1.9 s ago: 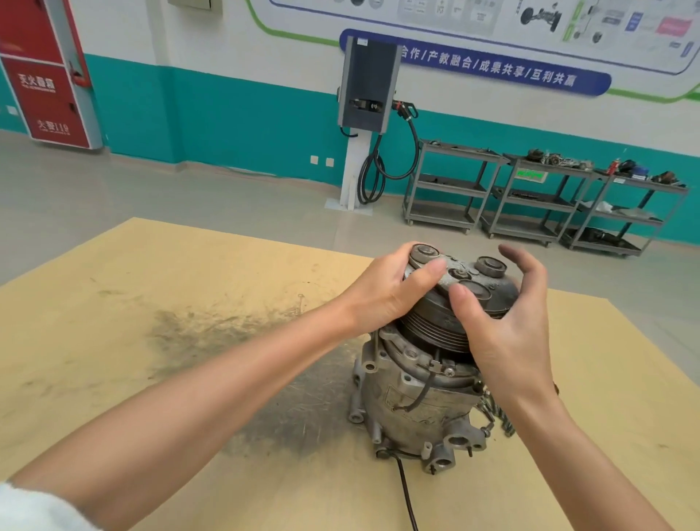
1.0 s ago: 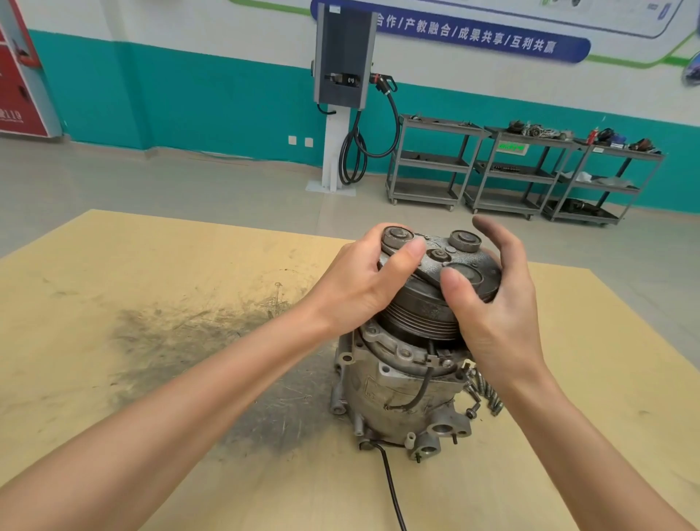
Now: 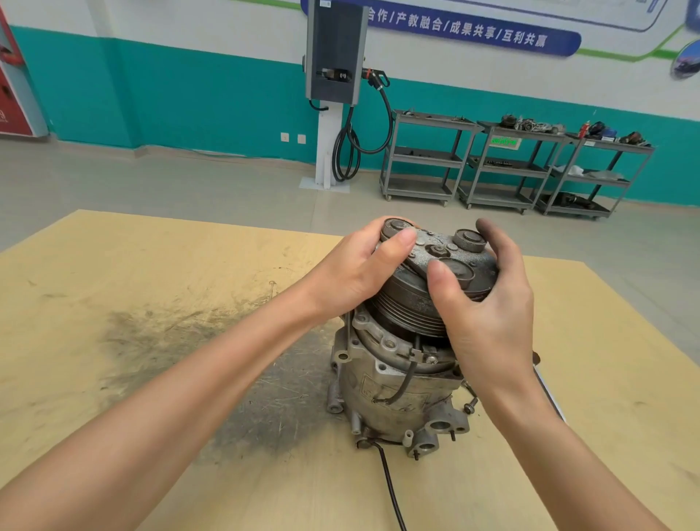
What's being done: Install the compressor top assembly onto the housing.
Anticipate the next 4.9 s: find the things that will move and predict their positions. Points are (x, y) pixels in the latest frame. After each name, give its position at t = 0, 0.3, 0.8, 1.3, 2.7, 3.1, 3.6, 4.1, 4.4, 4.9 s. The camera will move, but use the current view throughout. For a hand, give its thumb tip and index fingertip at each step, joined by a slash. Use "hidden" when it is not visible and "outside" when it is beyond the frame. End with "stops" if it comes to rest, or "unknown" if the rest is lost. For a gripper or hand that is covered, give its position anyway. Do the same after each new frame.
left hand: (419, 230)/(420, 241) (415, 231)/(418, 240) (423, 231)/(418, 231) (313, 173)/(379, 207) (323, 199)/(380, 218) (334, 198)/(383, 218) (415, 303)/(388, 218) (423, 312)/(392, 221) (423, 323)/(395, 227) (434, 319)/(405, 239)
right hand: (437, 272)/(474, 215) (427, 283)/(458, 204) (445, 316)/(454, 185) (443, 303)/(411, 173) (375, 288)/(384, 205) (371, 287)/(384, 204) (367, 285)/(379, 197) (374, 272)/(378, 196) (369, 282)/(377, 198) (388, 294)/(380, 202)

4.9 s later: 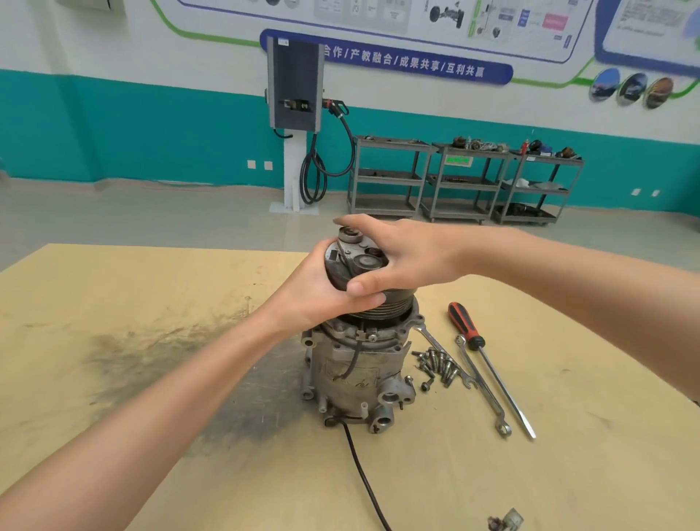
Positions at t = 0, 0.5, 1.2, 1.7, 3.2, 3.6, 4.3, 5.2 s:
left hand: (381, 303)/(358, 245) (388, 295)/(371, 242) (388, 289)/(365, 244) (387, 289)/(354, 243) (372, 292)/(357, 242) (375, 293)/(356, 243) (395, 293)/(347, 240) (383, 282)/(355, 238)
right hand: (342, 284)/(336, 217) (349, 266)/(332, 207) (344, 263)/(327, 211) (346, 264)/(321, 218) (351, 255)/(345, 208) (407, 232)/(379, 229) (402, 230)/(371, 230) (366, 276)/(378, 219)

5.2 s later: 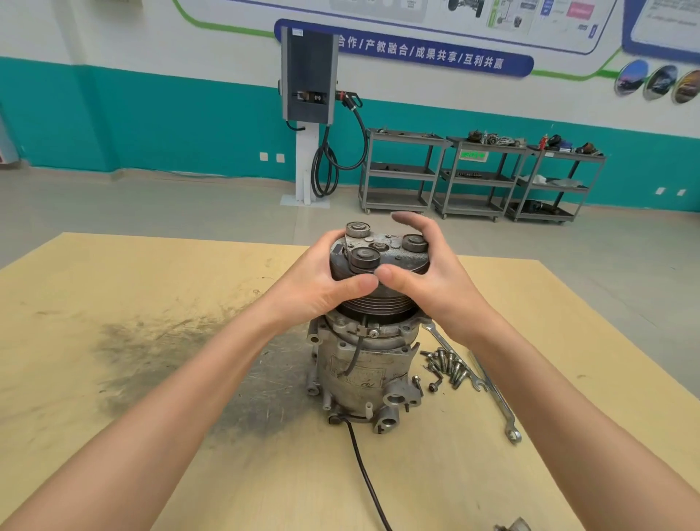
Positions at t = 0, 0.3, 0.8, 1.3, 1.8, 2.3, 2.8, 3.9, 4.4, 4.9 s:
compressor top assembly with pulley: (375, 287) (379, 286) (386, 283) (382, 286) (379, 287) (381, 282) (376, 289) (366, 288) (361, 291) (358, 286)
left hand: (392, 281)/(364, 234) (398, 285)/(363, 237) (400, 283)/(368, 230) (398, 281)/(366, 232) (395, 276)/(366, 231) (392, 272)/(369, 233) (343, 222)/(356, 233) (341, 350)/(328, 267) (344, 342)/(329, 272) (341, 344)/(330, 275)
right hand: (375, 274)/(389, 215) (381, 278)/(394, 230) (395, 260)/(395, 226) (387, 273)/(396, 228) (385, 267)/(394, 222) (384, 263)/(394, 220) (388, 270)/(396, 215) (368, 322)/(322, 253) (381, 321)/(317, 262) (379, 309)/(321, 254)

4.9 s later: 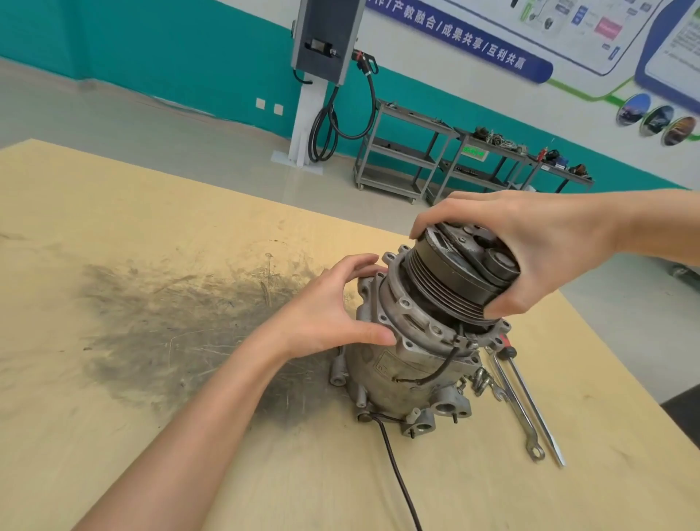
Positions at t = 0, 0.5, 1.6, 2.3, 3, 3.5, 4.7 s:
left hand: (399, 342)/(377, 256) (404, 343)/(381, 256) (405, 334)/(394, 252) (408, 340)/(393, 262) (412, 333)/(389, 263) (405, 359)/(391, 264) (406, 361)/(386, 265)
right hand: (480, 317)/(407, 235) (438, 306)/(402, 225) (461, 288)/(411, 233) (460, 300)/(403, 237) (502, 286)/(434, 170) (440, 317)/(415, 224) (421, 280)/(428, 231)

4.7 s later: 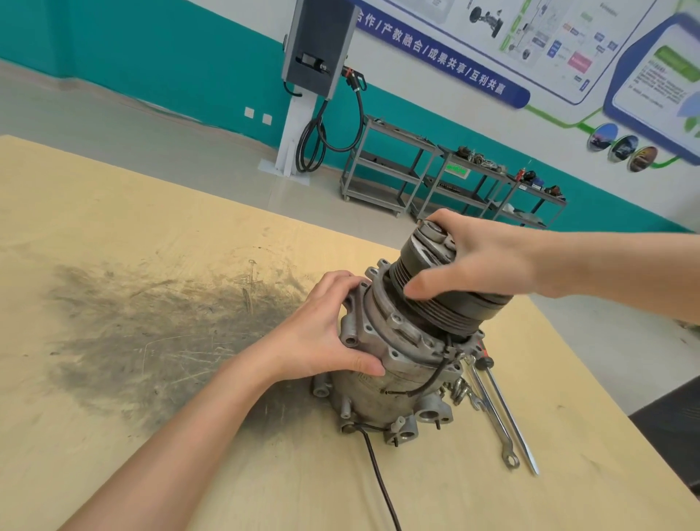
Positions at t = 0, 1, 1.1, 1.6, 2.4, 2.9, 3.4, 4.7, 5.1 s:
compressor top assembly with pulley: (440, 293) (425, 302) (427, 296) (432, 299) (432, 301) (437, 296) (453, 294) (443, 284) (442, 294)
left hand: (387, 369)/(370, 274) (394, 376)/(374, 279) (392, 373)/(374, 280) (392, 373)/(372, 279) (395, 374)/(373, 267) (398, 376)/(374, 262) (436, 317)/(393, 219) (426, 198)/(443, 210) (436, 207)/(448, 216)
right hand: (403, 289)/(411, 241) (418, 326)/(391, 241) (392, 306)/(401, 240) (459, 352)/(386, 219) (464, 337)/(389, 250) (449, 314)/(402, 236) (515, 265)/(465, 196) (518, 220)/(466, 207) (513, 235)/(476, 213)

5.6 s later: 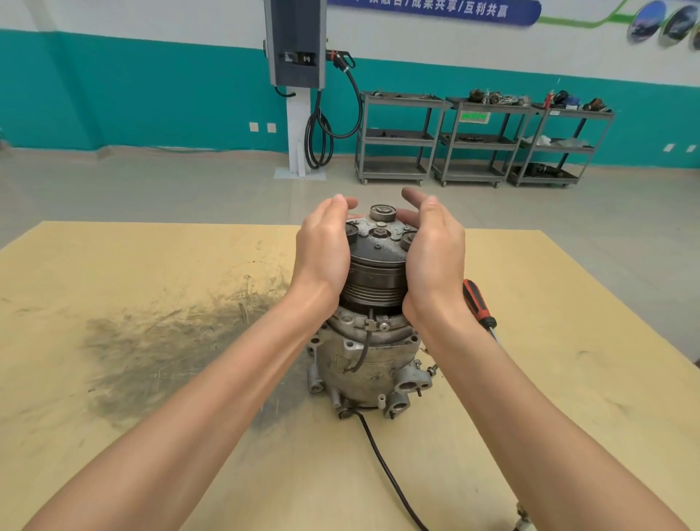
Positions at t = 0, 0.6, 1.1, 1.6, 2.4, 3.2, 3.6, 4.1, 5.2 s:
compressor top assembly with pulley: (375, 276) (379, 276) (379, 274) (379, 273) (388, 282) (379, 277) (384, 273) (385, 232) (386, 275)
left hand: (344, 198)/(365, 200) (336, 201)/(353, 197) (349, 197)/(361, 195) (348, 195)/(369, 202) (351, 203)/(376, 204) (340, 202)/(365, 203) (342, 186)/(371, 200) (336, 126)/(367, 148) (342, 175)/(371, 196)
right hand: (429, 199)/(399, 186) (431, 194)/(403, 177) (425, 197)/(398, 190) (411, 201)/(388, 199) (426, 225)/(406, 198) (420, 203)/(393, 193) (442, 197)/(401, 192) (447, 134)/(400, 134) (443, 193)/(402, 189)

